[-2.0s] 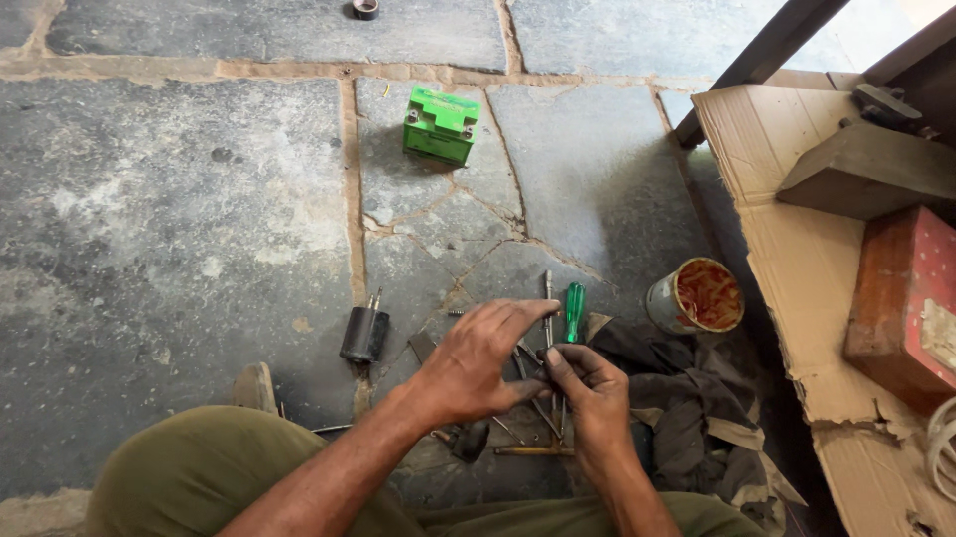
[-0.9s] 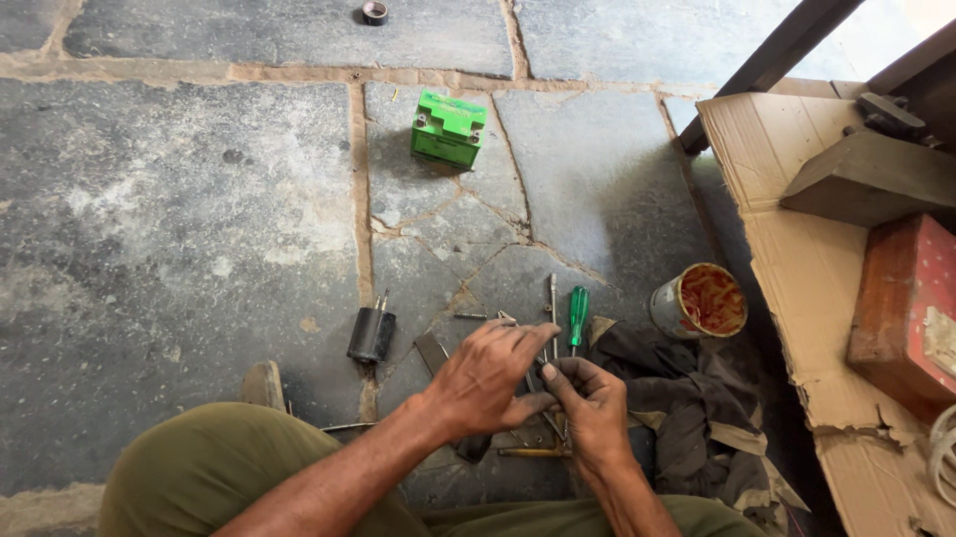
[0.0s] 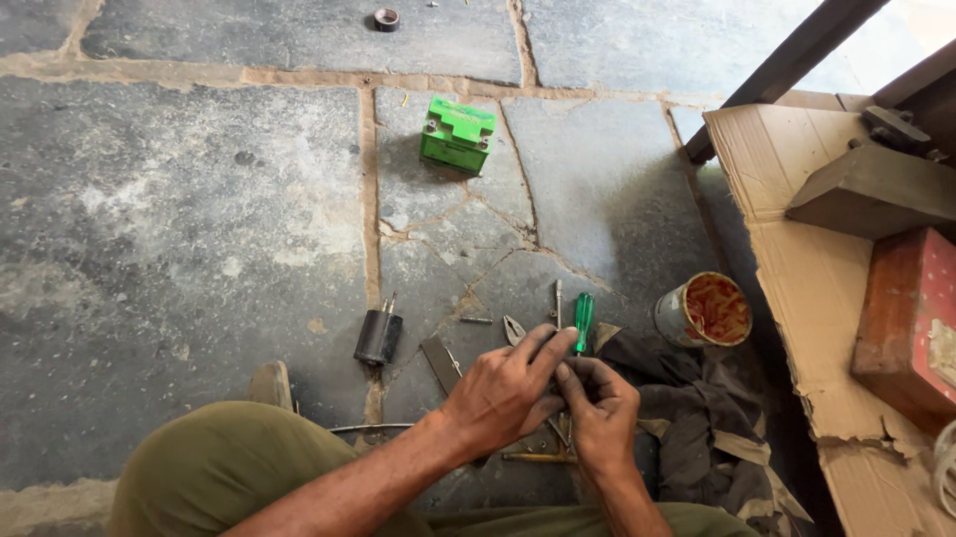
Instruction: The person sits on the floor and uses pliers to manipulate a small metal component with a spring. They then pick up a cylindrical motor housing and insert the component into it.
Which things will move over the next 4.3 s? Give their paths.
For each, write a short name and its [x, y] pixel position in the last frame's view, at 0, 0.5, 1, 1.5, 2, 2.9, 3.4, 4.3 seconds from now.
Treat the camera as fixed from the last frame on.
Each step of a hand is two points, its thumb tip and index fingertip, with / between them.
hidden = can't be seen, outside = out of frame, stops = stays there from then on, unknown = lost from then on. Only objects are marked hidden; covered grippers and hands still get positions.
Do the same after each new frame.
black cylindrical motor housing: [378, 337] [398, 346] [413, 353] [432, 320] [480, 309] [503, 339] [514, 349] [517, 355]
metal plunger rod with copper plate: [571, 358] [595, 340] [610, 349] [595, 354] [595, 355] [562, 361] [543, 364] [531, 368]
left hand: [554, 404]/[567, 327] [463, 311]/[433, 222] [424, 330]/[382, 288] [405, 268]/[450, 285] [500, 344]/[466, 268] [520, 370]/[519, 320] [528, 376]/[526, 327] [523, 375]/[527, 329]
right hand: [561, 369]/[557, 363] [594, 347]/[598, 332] [602, 351]/[628, 318] [602, 351]/[612, 330] [612, 360]/[610, 347] [568, 374]/[580, 346] [549, 381]/[559, 347] [527, 386]/[548, 347]

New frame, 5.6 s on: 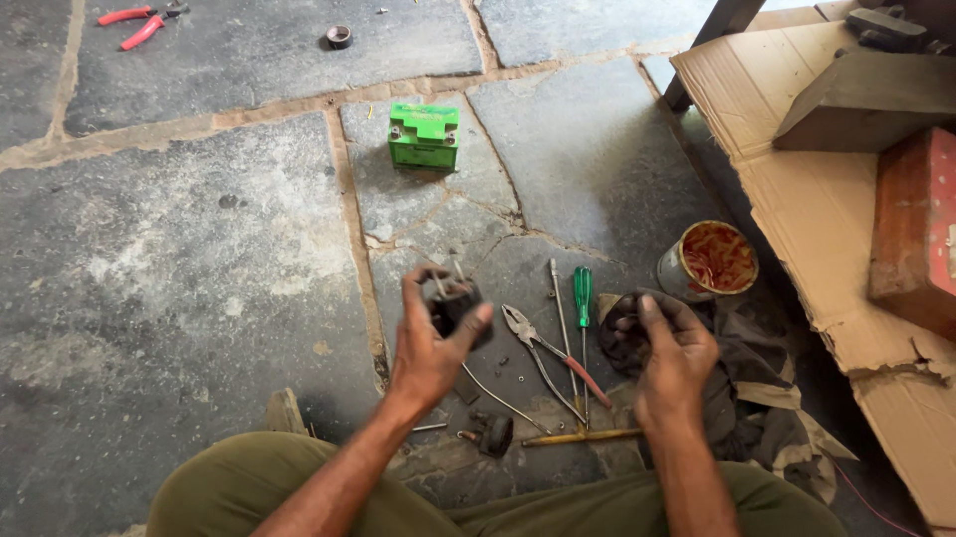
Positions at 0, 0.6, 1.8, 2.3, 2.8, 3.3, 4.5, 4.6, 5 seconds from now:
black cylindrical motor housing: [453, 306] [453, 325] [481, 335] [510, 340] [506, 336] [525, 336] [508, 333] stops
metal plunger rod with copper plate: [448, 286] hidden [471, 316] [506, 336] [482, 321] [450, 289] [452, 281] [433, 272] [458, 281]
left hand: [484, 306]/[444, 275] [424, 285]/[465, 311] [505, 336]/[470, 309] [509, 343]/[498, 320] [473, 329]/[473, 316] [426, 286]/[428, 286] [422, 278]/[430, 264] [412, 279]/[422, 262] [432, 284]/[441, 262]
right hand: [646, 301]/[641, 296] [527, 388]/[496, 349] [485, 370]/[505, 314] [500, 358]/[523, 314] [509, 363]/[526, 313] [516, 366]/[546, 335] [501, 361]/[529, 315] stops

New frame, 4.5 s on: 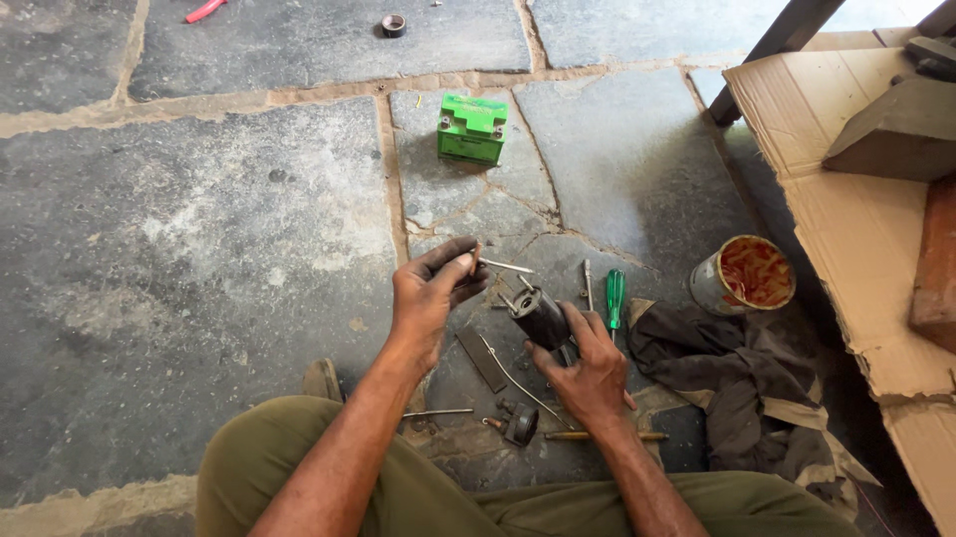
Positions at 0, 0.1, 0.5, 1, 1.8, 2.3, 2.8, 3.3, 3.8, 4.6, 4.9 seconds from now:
black cylindrical motor housing: [542, 319] [543, 320] [544, 320] [545, 321] [545, 319] [540, 322] [534, 310] [466, 326] [466, 322] [495, 333] [494, 333]
metal plunger rod with copper plate: [493, 264] [474, 253] [498, 264] [496, 277] hidden hidden [521, 302] hidden hidden hidden hidden
left hand: [464, 258]/[473, 245] [454, 258]/[465, 243] [473, 264]/[483, 244] [475, 265]/[490, 252] [543, 314]/[524, 296] [535, 315]/[521, 297] [559, 330]/[523, 288] [449, 282]/[472, 297] [442, 280]/[468, 296] [462, 295]/[500, 316] [461, 293]/[499, 315]
right hand: [533, 346]/[564, 304] [533, 347]/[567, 306] [531, 347]/[566, 306] [532, 347]/[568, 304] [536, 345]/[571, 307] [534, 346]/[563, 303] [544, 340]/[569, 296] [573, 349]/[555, 325] [568, 365]/[541, 329] [560, 350]/[547, 338] [575, 348]/[553, 339]

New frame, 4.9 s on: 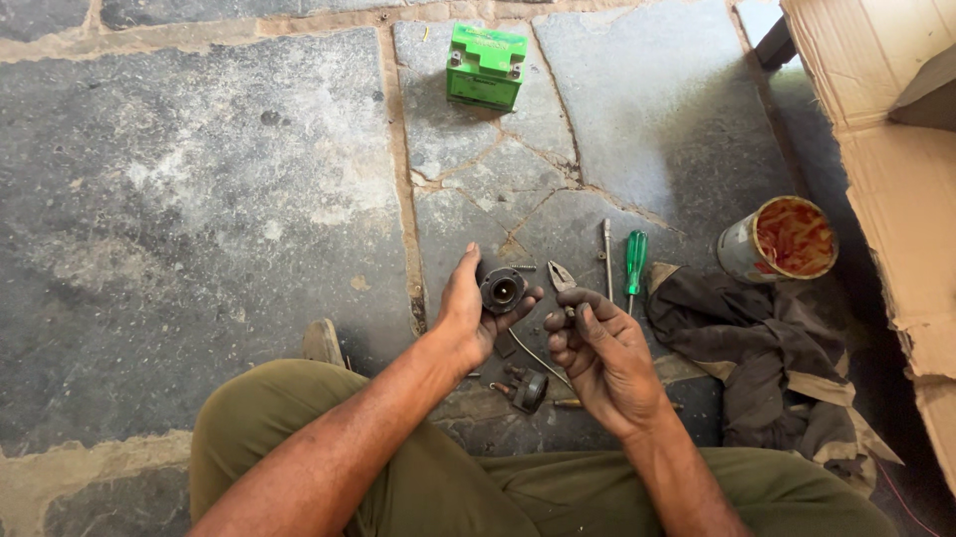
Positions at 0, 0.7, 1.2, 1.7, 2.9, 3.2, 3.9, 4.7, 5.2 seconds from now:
black cylindrical motor housing: [502, 291] [503, 291] [512, 296] [519, 304] [519, 303] [517, 303] [513, 295] [508, 282] [503, 279]
tiny metal bushing: [569, 312] [559, 332] [534, 315] [525, 315] [525, 314] hidden hidden hidden hidden
left hand: [468, 248]/[508, 271] [470, 246]/[512, 273] [483, 252]/[513, 277] [498, 260]/[525, 289] [495, 261]/[524, 287] [491, 259]/[525, 289] [477, 255]/[519, 282] [476, 239]/[516, 268] [470, 235]/[512, 264]
right hand: [591, 311]/[567, 300] [571, 343]/[563, 302] [539, 326]/[543, 306] [532, 326]/[537, 308] [533, 328]/[535, 309] [533, 322]/[545, 298] [578, 288]/[599, 266] [549, 305]/[527, 262] [558, 310]/[553, 282]

